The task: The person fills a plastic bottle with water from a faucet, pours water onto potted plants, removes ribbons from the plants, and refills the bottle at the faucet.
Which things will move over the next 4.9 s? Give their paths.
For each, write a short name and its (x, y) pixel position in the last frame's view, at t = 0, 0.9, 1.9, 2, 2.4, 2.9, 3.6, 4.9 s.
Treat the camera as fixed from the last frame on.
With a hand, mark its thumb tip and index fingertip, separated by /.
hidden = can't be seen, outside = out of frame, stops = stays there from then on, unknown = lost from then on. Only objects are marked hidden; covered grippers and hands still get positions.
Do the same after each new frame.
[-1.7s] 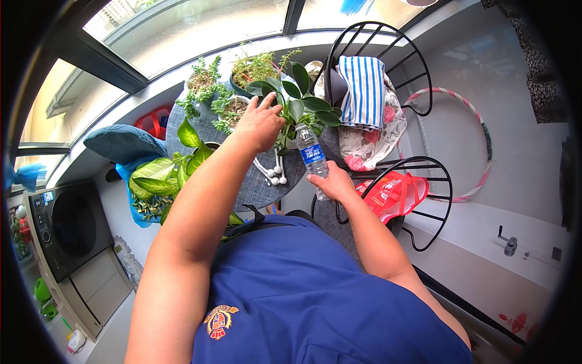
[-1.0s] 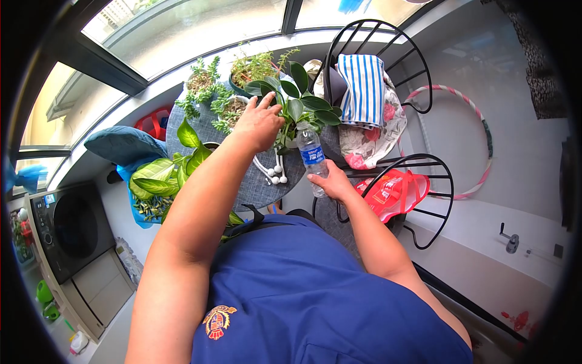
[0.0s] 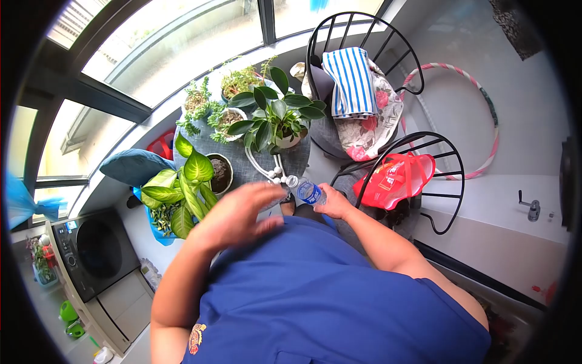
clear plastic bottle with blue label: (309, 193) (306, 225) (313, 206) (314, 203) (289, 213) (218, 291) (210, 309) (211, 301)
left hand: (276, 219)/(283, 194) (233, 351)/(228, 335) (242, 331)/(233, 319) (243, 330)/(234, 318) (239, 331)/(234, 316) (245, 291)/(211, 276) (230, 301)/(196, 300) (232, 294)/(198, 290)
right hand: (315, 209)/(318, 189) (310, 244)/(316, 221) (322, 223)/(323, 201) (323, 221)/(324, 199) (303, 231)/(296, 204) (256, 276)/(227, 248) (278, 142)/(288, 116) (275, 135)/(281, 115)

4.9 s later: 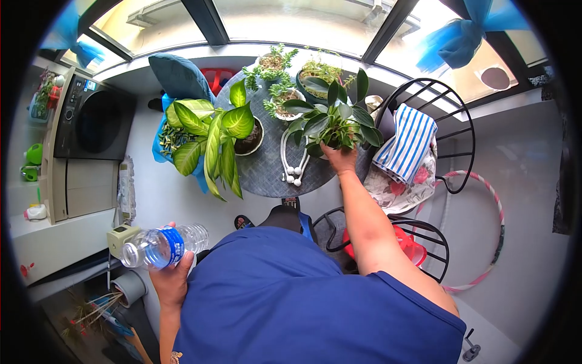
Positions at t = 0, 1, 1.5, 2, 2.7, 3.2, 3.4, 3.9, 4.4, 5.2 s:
clear plastic bottle with blue label: (168, 247) (286, 216) (305, 175) (311, 166) (310, 166) (317, 166) (317, 166) (311, 191) (304, 202) (191, 243)
dark-leaved plant in white pot: (337, 124) (334, 129) (332, 129) (330, 127) (328, 126) (322, 127) (320, 128) (317, 130) (318, 127) (303, 141)
left hand: (192, 254)/(163, 228) (277, 224)/(277, 202) (302, 189)/(294, 176) (308, 182)/(302, 180) (315, 154)/(314, 167) (317, 149)/(319, 166) (315, 149)/(321, 165) (309, 167)/(317, 182) (285, 216)/(293, 200) (203, 251)/(185, 236)
right hand: (320, 142)/(337, 130) (343, 139)/(351, 128) (343, 139)/(350, 128) (345, 137)/(351, 127) (345, 137)/(355, 127) (343, 137)/(350, 128) (343, 137)/(349, 129) (339, 138)/(346, 128) (324, 145)/(334, 134) (313, 230)/(319, 222)

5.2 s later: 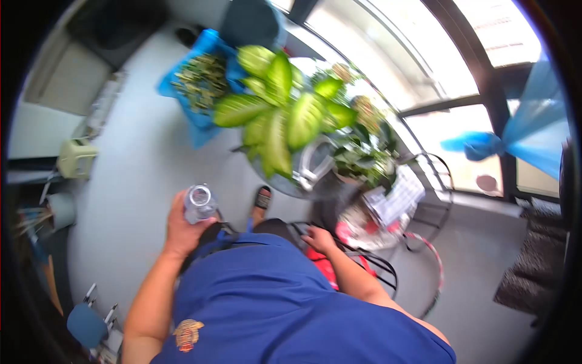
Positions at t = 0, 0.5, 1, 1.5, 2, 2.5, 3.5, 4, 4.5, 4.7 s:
clear plastic bottle with blue label: (200, 206) (96, 224) (61, 212) (35, 150) (30, 106) hidden hidden hidden hidden hidden
left hand: (212, 220)/(195, 194) (106, 226)/(94, 218) (68, 212)/(62, 210) (40, 144)/(35, 148) (34, 101)/(29, 106) unknown
right hand: (304, 236)/(309, 230) (257, 209)/(261, 199) (183, 158)/(190, 148) (152, 76)/(158, 77) (124, 51)/(130, 50) (115, 16)/(119, 16) unknown

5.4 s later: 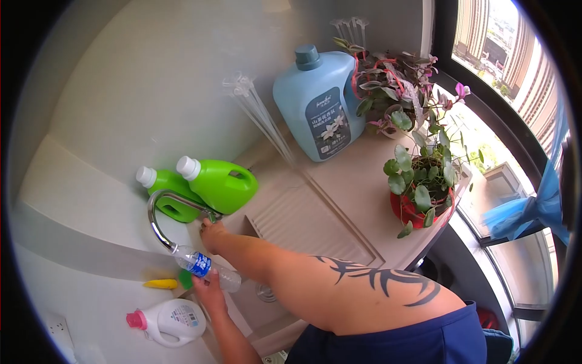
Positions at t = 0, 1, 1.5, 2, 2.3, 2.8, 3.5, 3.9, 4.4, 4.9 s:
clear plastic bottle with blue label: (202, 266) (203, 266) (205, 266) (205, 265) (205, 266) (239, 294) (299, 343) (349, 345) (382, 302) (395, 285)
round-leaved plant in red pot: (421, 185) (421, 185) (421, 185) (421, 185) (421, 185) (421, 185) (421, 185) (417, 185) (378, 179) (375, 184)
left hand: (215, 271)/(200, 264) (217, 270)/(203, 263) (216, 268)/(204, 262) (217, 267)/(203, 262) (217, 269)/(205, 264) (254, 300)/(234, 289) (315, 347)/(286, 338) (365, 341)/(334, 343) (400, 302)/(365, 298) (412, 285)/(378, 282)
right hand: (213, 245)/(206, 234) (211, 240)/(208, 234) (210, 241)/(207, 233) (203, 234)/(198, 225) (208, 232)/(206, 222) (376, 303)/(371, 303) (460, 217)/(457, 200) (442, 215)/(447, 183) (419, 212)/(419, 179) (447, 172)/(454, 140)

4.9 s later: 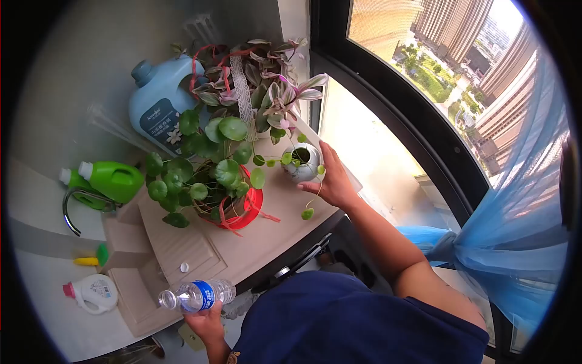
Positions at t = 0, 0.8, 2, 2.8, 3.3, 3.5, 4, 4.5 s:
clear plastic bottle with blue label: (201, 296) (211, 294) (206, 307) (202, 311) (191, 289) (194, 284) (192, 281) (190, 277)
small white vase with sprig: (301, 163) (303, 168) (272, 218) stops
purple variegated plant in lace-handled basket: (246, 91) (246, 91) (248, 90) (263, 106) (293, 135) (293, 133) (282, 131) (282, 131)
left hand: (218, 302)/(188, 288) (230, 300)/(200, 286) (224, 312)/(191, 303) (221, 315)/(191, 306) (210, 293)/(182, 284) (211, 290)/(185, 281) (206, 282)/(185, 275) (204, 277)/(181, 277)
right hand: (302, 184)/(324, 144) (303, 191)/(315, 151) (268, 137)/(273, 111) (277, 139)/(276, 130) (304, 172)/(300, 165) (310, 176)/(306, 166) (352, 152)/(349, 148) (350, 149)/(346, 148)

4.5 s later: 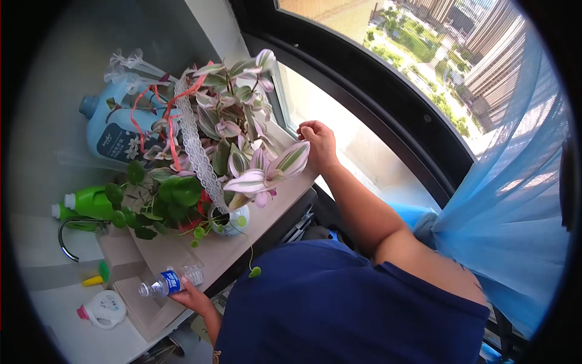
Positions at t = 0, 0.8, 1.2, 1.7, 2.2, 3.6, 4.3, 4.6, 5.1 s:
clear plastic bottle with blue label: (171, 281) (175, 279) stops
bunch of clear plastic sticks: (133, 68) (133, 68) (133, 68) (120, 74) (73, 104) stops
red ribbon: (166, 109) (166, 109) (166, 109) (166, 109) (166, 109) (153, 97) (153, 99) (116, 54) (186, 41)
left hand: (182, 280)/(164, 282) (188, 275)/(171, 275) stops
right hand: (303, 129)/(298, 129) (275, 76)/(269, 76) (136, 90)/(131, 33) (136, 46)/(129, 25) (171, 16)/(170, 13) (127, 96)/(129, 92) (135, 100)/(136, 95) (81, 33)/(86, 29) (165, 19)/(168, 16)

